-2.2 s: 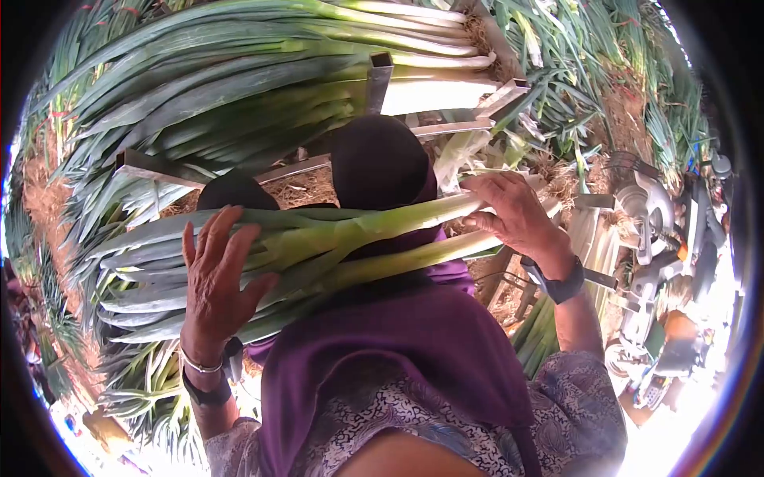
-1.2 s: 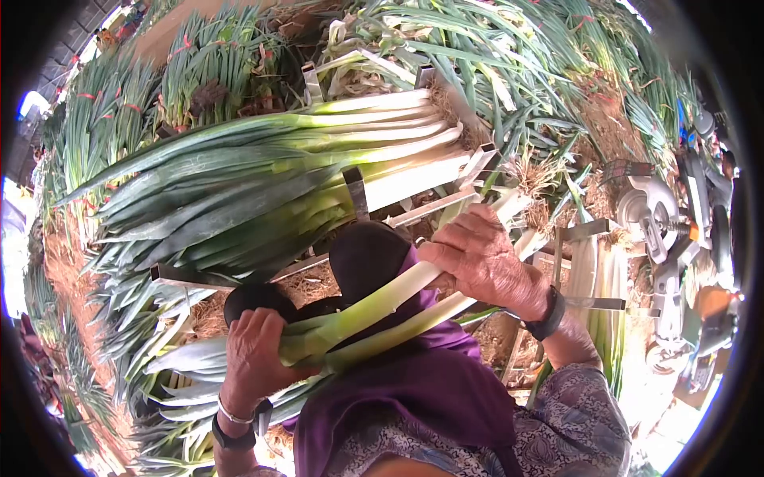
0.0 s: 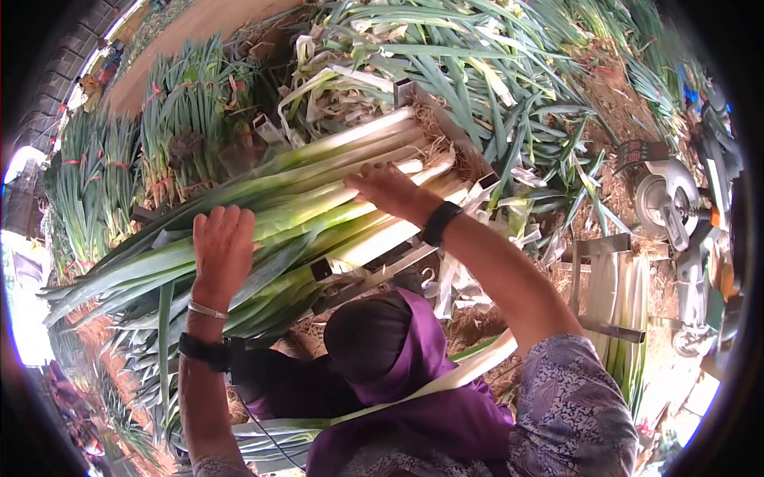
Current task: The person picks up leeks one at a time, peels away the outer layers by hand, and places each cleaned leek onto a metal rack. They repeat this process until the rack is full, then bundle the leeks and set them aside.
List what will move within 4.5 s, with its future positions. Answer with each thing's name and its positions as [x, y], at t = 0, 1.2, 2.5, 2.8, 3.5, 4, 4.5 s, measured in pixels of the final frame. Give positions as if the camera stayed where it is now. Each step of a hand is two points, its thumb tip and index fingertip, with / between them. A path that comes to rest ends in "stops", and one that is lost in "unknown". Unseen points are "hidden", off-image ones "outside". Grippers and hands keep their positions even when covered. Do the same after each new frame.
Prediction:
thick leek with long green leaves: [292, 215] [265, 172] [286, 254] [284, 252] [287, 264] [280, 268] [272, 266]
left hand: [253, 243]/[246, 225] [303, 256]/[291, 232] [206, 250]/[205, 247] [203, 249]/[197, 249] [196, 280]/[193, 258] [170, 280]/[172, 264] [160, 229]/[159, 218]
right hand: [358, 199]/[350, 183] [304, 176]/[306, 163] [337, 246]/[322, 206] [341, 245]/[328, 206] [345, 239]/[329, 203] [347, 237]/[329, 206] [337, 249]/[320, 211]

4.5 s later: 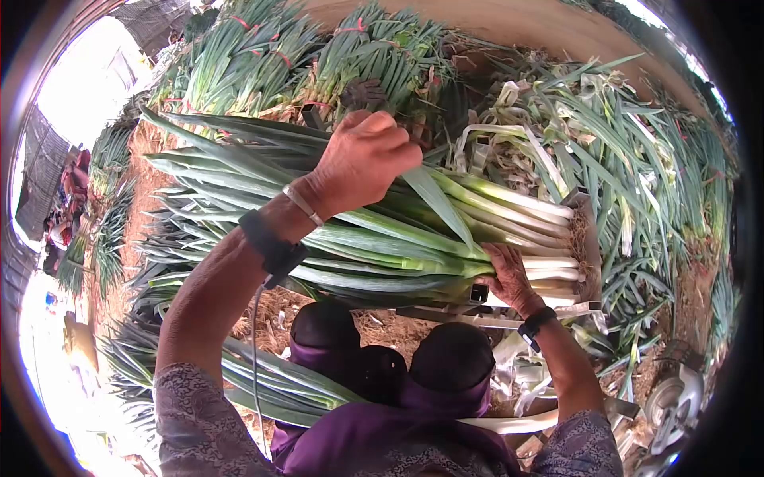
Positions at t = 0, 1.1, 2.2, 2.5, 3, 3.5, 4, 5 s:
thick leek with long green leaves: [442, 262] [436, 267] [436, 244] [434, 244] [445, 248] [426, 244] [439, 247] [432, 256]
slender leek with green leaves: [340, 399] [340, 399] [340, 399] [340, 399] [340, 399] [340, 399] [340, 399] [366, 418]
left hand: [390, 160]/[408, 155] [302, 204]/[307, 163] [381, 246]/[417, 208] [383, 268]/[418, 229] [375, 237]/[414, 223] [305, 208]/[347, 188] [334, 259]/[368, 205] [345, 323]/[372, 284]
right hand: [475, 281]/[484, 245] [482, 272]/[485, 243] [471, 264]/[482, 232] [471, 265]/[482, 232] [475, 266]/[484, 232] [473, 263]/[483, 232] [469, 268]/[481, 237] [486, 452]/[501, 427]

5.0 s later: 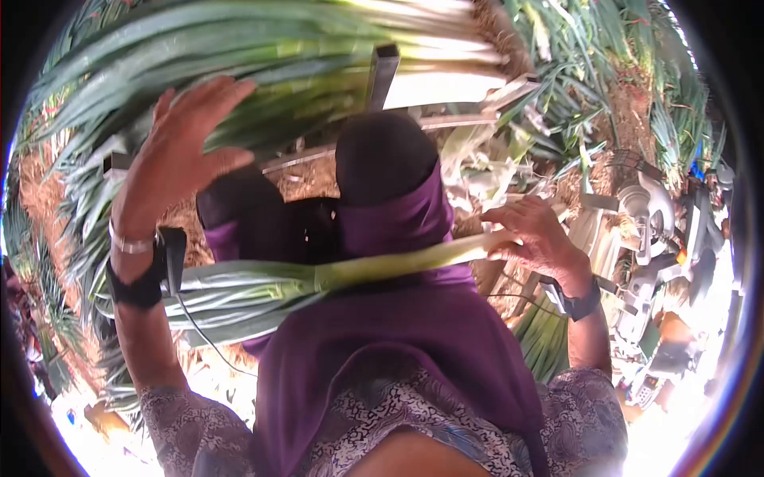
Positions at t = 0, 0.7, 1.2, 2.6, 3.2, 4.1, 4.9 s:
slender leek with green leaves: [322, 277] [319, 274] [312, 272] [323, 272] [156, 31] [321, 68] [326, 80]
left hand: [234, 154]/[244, 83] [323, 300]/[302, 270] [320, 296]/[302, 274] [330, 298]/[316, 267] unknown
right hand: [488, 259]/[489, 222] [488, 262]/[490, 232] [485, 244]/[484, 218] [480, 258]/[484, 224] [465, 3]/outside [443, 65]/[442, 55] [370, 58]/[363, 19]

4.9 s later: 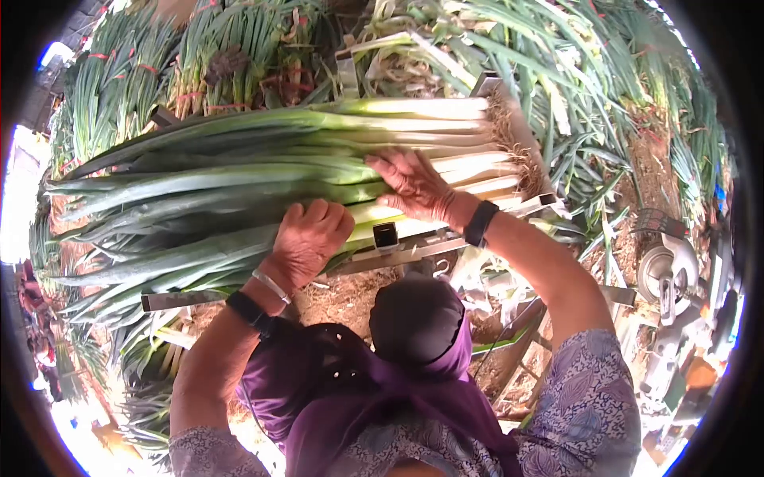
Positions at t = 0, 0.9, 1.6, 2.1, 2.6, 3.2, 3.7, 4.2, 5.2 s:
slender leek with green leaves: [340, 217] [322, 211] stops
left hand: [334, 234]/[338, 219] [232, 357]/[220, 347] [264, 380]/[241, 368] [267, 377]/[246, 361] [274, 377]/[253, 361] [258, 385]/[239, 374] outside outside [294, 377]/[281, 361]
right hand: [378, 204]/[369, 160] [397, 209]/[383, 171] [299, 403]/[279, 378] [287, 263]/[292, 270] [287, 326]/[289, 308] [296, 339]/[299, 317] [299, 333]/[308, 316] [302, 333]/[310, 314] [294, 336]/[302, 313]

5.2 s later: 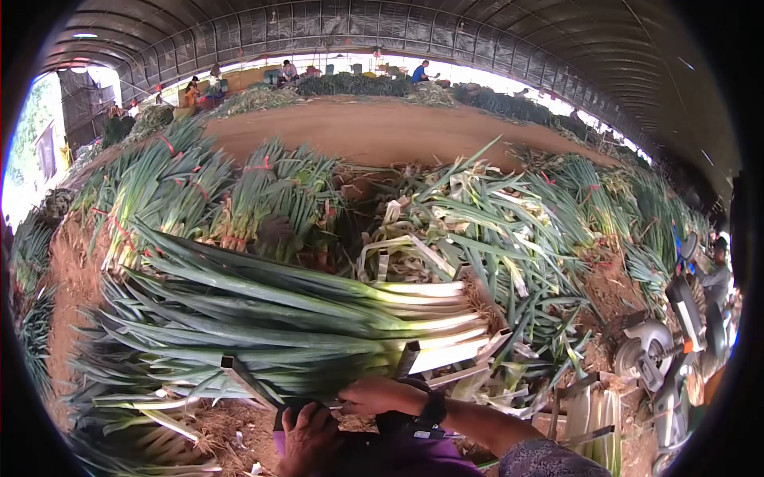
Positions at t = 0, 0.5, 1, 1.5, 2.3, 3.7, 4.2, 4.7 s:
leek with bushy brown roots: hidden hidden hidden [150, 342] [150, 342] [149, 337] [137, 346] [106, 399]
left hand: [339, 442]/[336, 423] [341, 440]/[336, 425] [341, 442]/[336, 426] [336, 439]/[332, 428] [197, 447]/[189, 445] [163, 355]/[168, 350] [171, 374]/[170, 365] [96, 436]/[87, 431]
right hand: [343, 412]/[348, 400] [344, 411]/[346, 401] [345, 413]/[351, 401] [349, 411]/[348, 399] [365, 382]/[367, 374] [367, 393]/[367, 386] [350, 388]/[354, 382] [358, 408]/[358, 398]

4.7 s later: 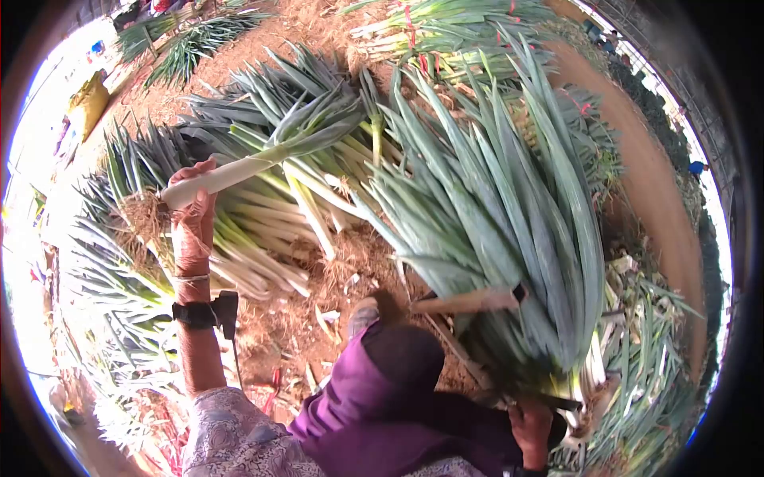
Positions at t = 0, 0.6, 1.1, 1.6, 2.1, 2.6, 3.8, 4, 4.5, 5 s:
leek with bushy brown roots: [275, 155] hidden [591, 438] [536, 457] [537, 443] [537, 445] stops
right hand: [510, 408]/[518, 400] [536, 453]/[631, 396] [638, 452]/[634, 443] outside/[540, 464] [520, 453]/[541, 434] [513, 459]/[540, 438] [507, 460]/[537, 442] [510, 464]/[538, 445] [505, 465]/[536, 444] [503, 464]/[534, 443]

